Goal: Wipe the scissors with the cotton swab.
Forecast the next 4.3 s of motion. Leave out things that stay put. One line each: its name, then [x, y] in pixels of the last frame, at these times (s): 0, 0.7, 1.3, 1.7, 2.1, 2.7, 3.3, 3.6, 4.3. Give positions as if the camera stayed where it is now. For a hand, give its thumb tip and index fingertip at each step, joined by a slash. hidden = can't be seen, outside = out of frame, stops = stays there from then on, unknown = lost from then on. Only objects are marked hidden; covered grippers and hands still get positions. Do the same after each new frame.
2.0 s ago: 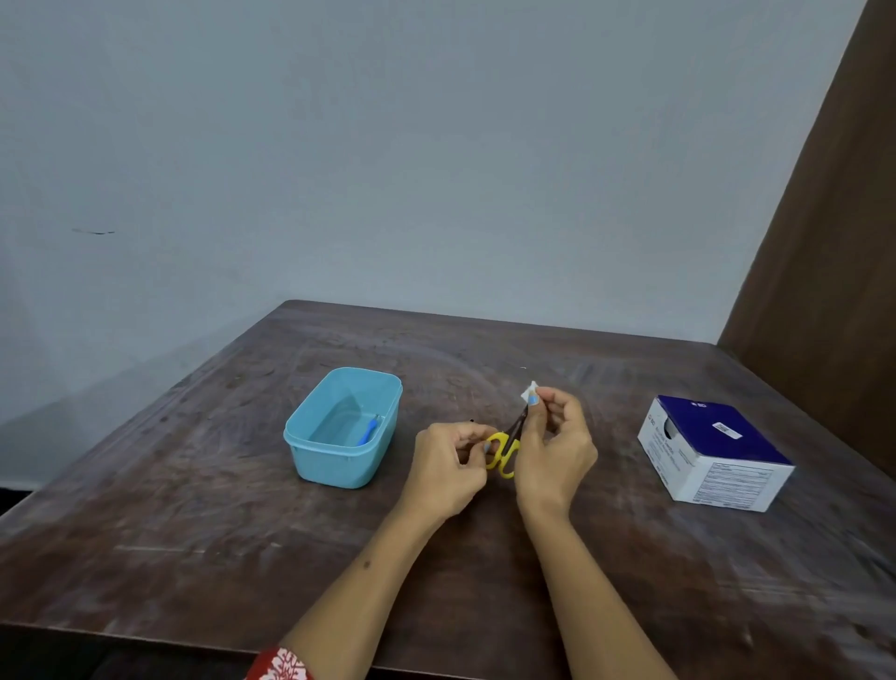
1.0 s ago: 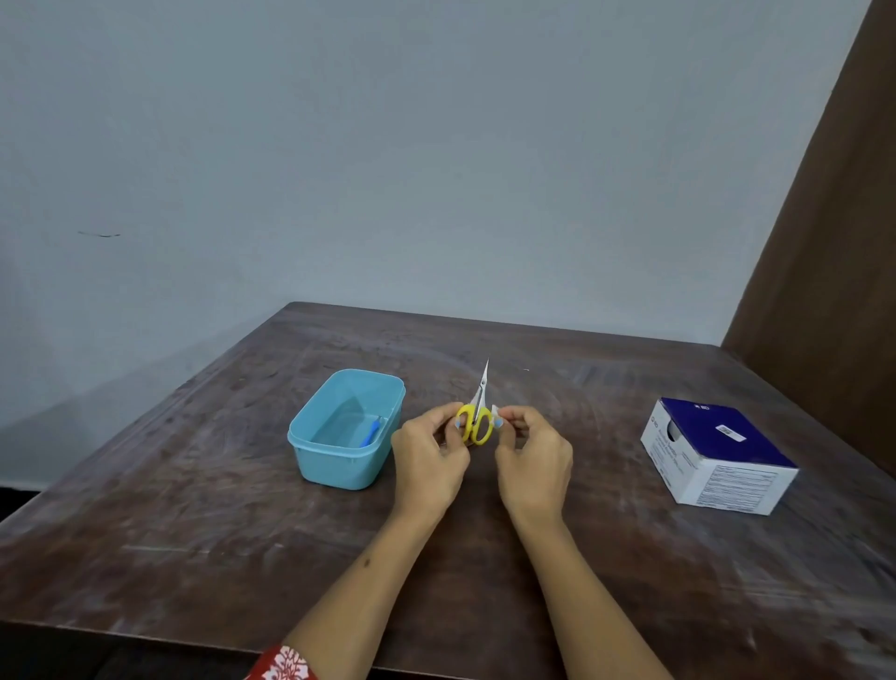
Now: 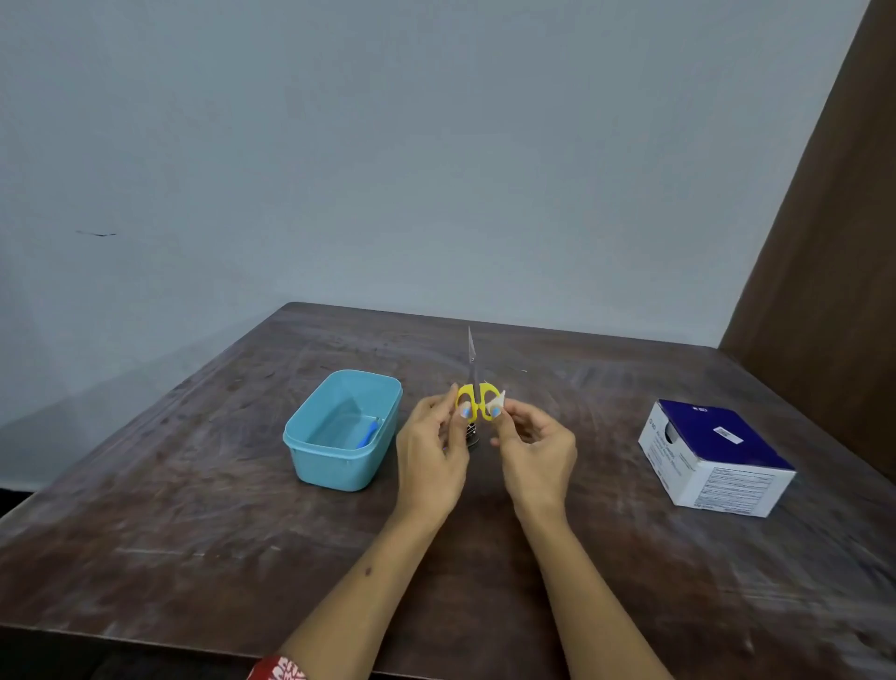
yellow-handled scissors: [476, 387] [464, 395] [477, 401] [481, 402] [480, 405] [476, 404] [480, 403] [486, 404] [487, 406]
white cotton swab pad: [498, 401] [465, 409] [479, 407] [480, 403] [480, 409] [472, 412] [472, 422] [476, 420] [480, 413]
left hand: [461, 406]/[458, 382] [455, 405]/[474, 395] [469, 412]/[487, 407] [471, 415]/[480, 400] [472, 421]/[480, 406] [468, 418]/[476, 409] [472, 423]/[476, 404] [475, 434]/[481, 413] [475, 432]/[485, 416]
right hand: [495, 406]/[496, 401] [480, 416]/[474, 408] [486, 417]/[482, 407] [487, 417]/[483, 409] [483, 422]/[480, 415] [480, 417]/[479, 417] [478, 423]/[482, 424] [483, 421]/[485, 421] [489, 420]/[488, 417]

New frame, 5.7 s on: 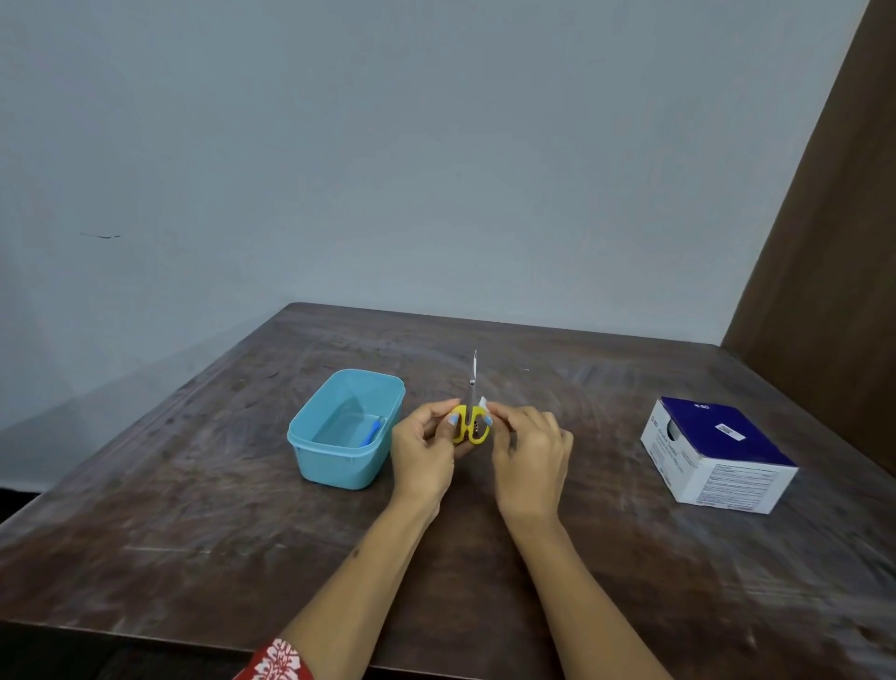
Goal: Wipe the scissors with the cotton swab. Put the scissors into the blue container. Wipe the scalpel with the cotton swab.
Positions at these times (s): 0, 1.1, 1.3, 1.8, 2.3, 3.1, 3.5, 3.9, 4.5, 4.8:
yellow-handled scissors: [472, 405] [354, 380] [348, 400] [360, 401] [358, 415] [356, 437] stops
white cotton swab pad: [484, 405] [471, 424] [470, 424] [468, 424] [485, 412] [505, 423] [506, 417] [500, 406] [474, 405] [479, 409]
blue-handled scalpel: hidden [452, 447] [452, 447] [452, 447] [452, 447] [452, 447] [466, 416] [480, 387] stops
left hand: [453, 418]/[461, 404] [328, 382]/[346, 388] [319, 406]/[330, 427] [338, 410]/[335, 406] [353, 393]/[347, 417] [440, 449]/[445, 442] [434, 435]/[440, 420] [472, 399]/[479, 383] [466, 424]/[476, 402] [476, 426]/[484, 403]
right hand: [495, 419]/[488, 406] [477, 433]/[469, 418] [477, 435]/[468, 418] [475, 435]/[467, 419] [488, 419]/[484, 408] [511, 415]/[512, 406] [506, 420]/[516, 397] [505, 408]/[505, 393] [484, 416]/[476, 394] [490, 419]/[480, 397]

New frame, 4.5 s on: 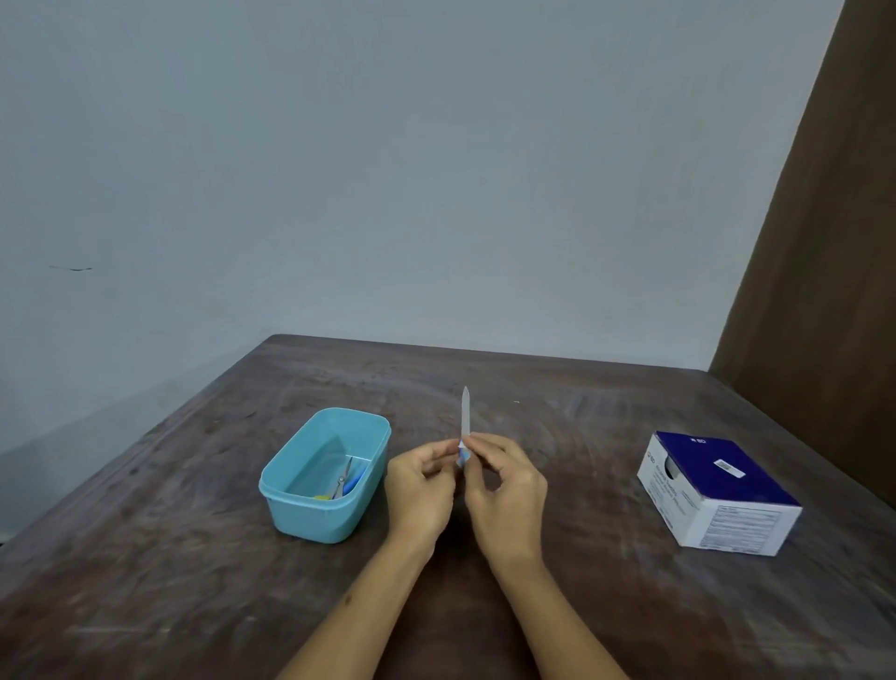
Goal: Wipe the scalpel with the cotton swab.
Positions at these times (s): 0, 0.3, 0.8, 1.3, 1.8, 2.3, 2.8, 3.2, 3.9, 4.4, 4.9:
white cotton swab pad: [463, 447] [469, 451] [463, 458] [467, 457] [471, 456] [475, 449] [467, 463] [464, 463] [474, 450] [483, 450] [484, 452]
blue-handled scalpel: [465, 432] [468, 436] [470, 436] [471, 438] [473, 446] [475, 452] [473, 449] [470, 445] [476, 449] [470, 447] [491, 454]
left hand: [456, 467]/[466, 443] [467, 469]/[474, 444] [462, 472]/[473, 446] [453, 433]/[471, 440] [456, 432]/[472, 442] [460, 435]/[474, 447] [466, 444]/[474, 451] [454, 439]/[467, 446] [465, 445]/[478, 450] [467, 472]/[469, 444] [474, 488]/[486, 469]
right hand: [475, 458]/[466, 435] [481, 461]/[470, 438] [467, 465]/[476, 439] [469, 465]/[478, 437] [473, 463]/[479, 434] [479, 457]/[482, 429] [467, 466]/[479, 432] [465, 466]/[485, 421] [477, 459]/[494, 421] [482, 457]/[503, 428] [484, 458]/[502, 432]

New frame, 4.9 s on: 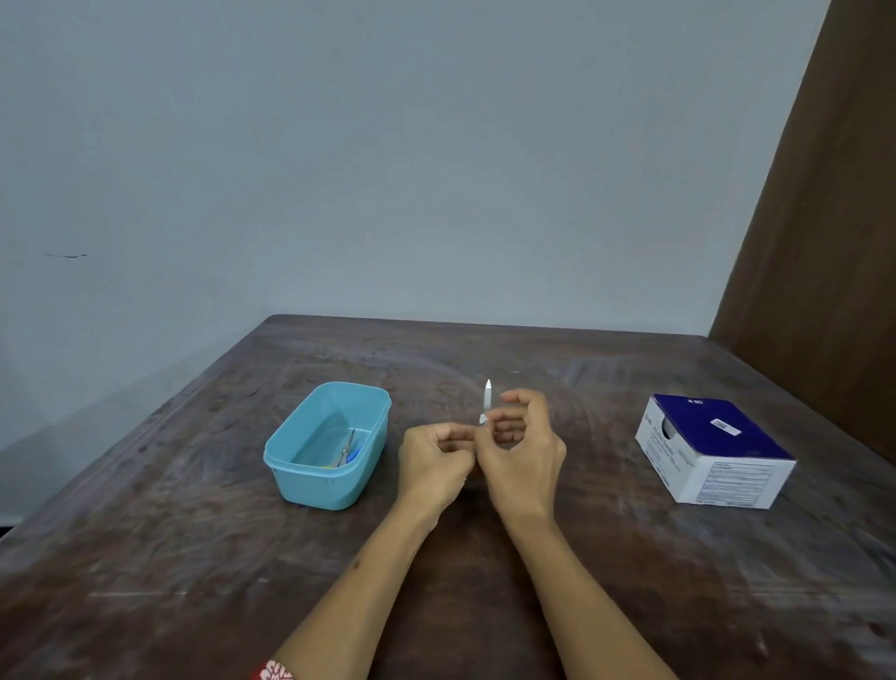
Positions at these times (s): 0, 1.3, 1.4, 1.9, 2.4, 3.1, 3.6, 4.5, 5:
white cotton swab pad: [483, 418] [505, 405] [512, 404] [510, 399] [493, 407] [487, 422] [495, 409] stops
blue-handled scalpel: [486, 414] [498, 432] [502, 435] [496, 427] [490, 425] [489, 419] [491, 431] [497, 439] [495, 440]
left hand: [474, 454]/[486, 435] [482, 456]/[496, 438] [484, 458]/[499, 440] [484, 444]/[488, 419] [477, 455]/[491, 441] [476, 455]/[492, 442] [487, 459]/[497, 447] [486, 463]/[497, 456] [487, 465]/[496, 456]
right hand: [483, 424]/[499, 398] [510, 413]/[514, 406] [518, 410]/[524, 405] [520, 410]/[522, 404] [499, 414]/[506, 405] [487, 425]/[502, 410] [495, 413]/[503, 403] [511, 410]/[505, 396] [509, 412]/[506, 400]

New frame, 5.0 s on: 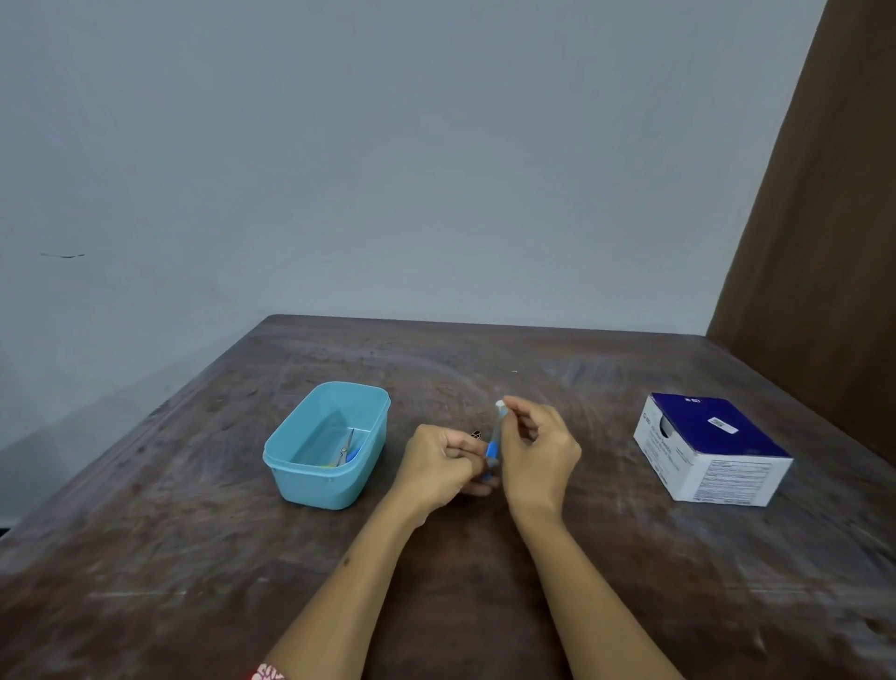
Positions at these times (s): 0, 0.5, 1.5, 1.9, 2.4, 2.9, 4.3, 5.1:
white cotton swab pad: [500, 405] [488, 418] [462, 435] [470, 426] [468, 427] [463, 436] [505, 405] [484, 406]
blue-handled scalpel: [494, 439] [487, 430] [471, 414] [473, 408] [472, 401] [472, 402] [492, 432] [483, 427]
left hand: [486, 464]/[495, 455] [477, 458]/[490, 449] [464, 439]/[481, 425] [463, 426]/[484, 417] [440, 395]/[478, 407] [453, 403]/[474, 410] [478, 442]/[491, 427] [474, 453]/[487, 434]
right hand: [508, 411]/[505, 399] [493, 417]/[490, 413] [466, 439]/[464, 432] [478, 433]/[471, 423] [478, 433]/[469, 420] [470, 445]/[465, 436] [509, 415]/[509, 403] [493, 418]/[488, 402]

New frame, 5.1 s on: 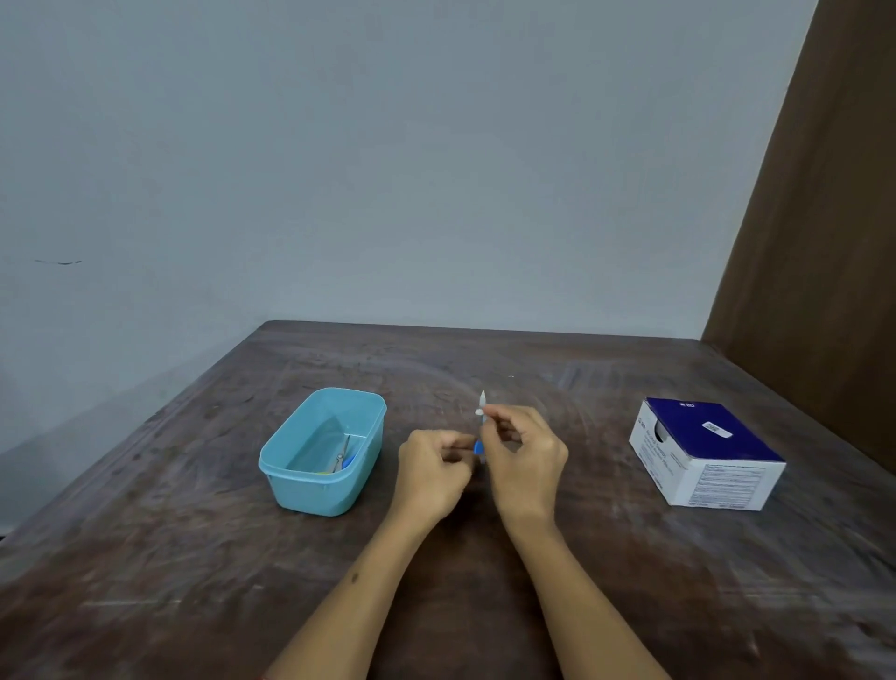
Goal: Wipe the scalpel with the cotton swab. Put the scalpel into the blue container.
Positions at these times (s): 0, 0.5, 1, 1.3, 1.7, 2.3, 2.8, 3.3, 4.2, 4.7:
white cotton swab pad: [480, 412] [489, 409] [490, 410] [472, 430] hidden hidden hidden [517, 424] [505, 423] [478, 426]
blue-handled scalpel: [479, 433] [489, 443] [493, 450] [474, 421] [460, 414] [334, 387] [345, 435] [339, 444] [328, 459] [328, 459]
metal tweezers: hidden hidden hidden hidden hidden [431, 471] [431, 471] [431, 471] [462, 416] [469, 429]
left hand: [471, 459]/[483, 440] [482, 470]/[495, 456] [490, 477]/[498, 462] [463, 458]/[486, 436] [466, 425]/[480, 440] [339, 387]/[334, 376] [334, 445]/[334, 443] [349, 399]/[351, 409] [458, 431]/[456, 410] [464, 468]/[475, 425]
right hand: [489, 423]/[483, 408] [502, 422]/[494, 406] [506, 420]/[496, 406] [476, 436]/[473, 429] [465, 447]/[470, 453] [480, 447]/[477, 448] [475, 448]/[473, 446] [526, 418]/[522, 401] [509, 421]/[513, 408] [481, 429]/[477, 416]

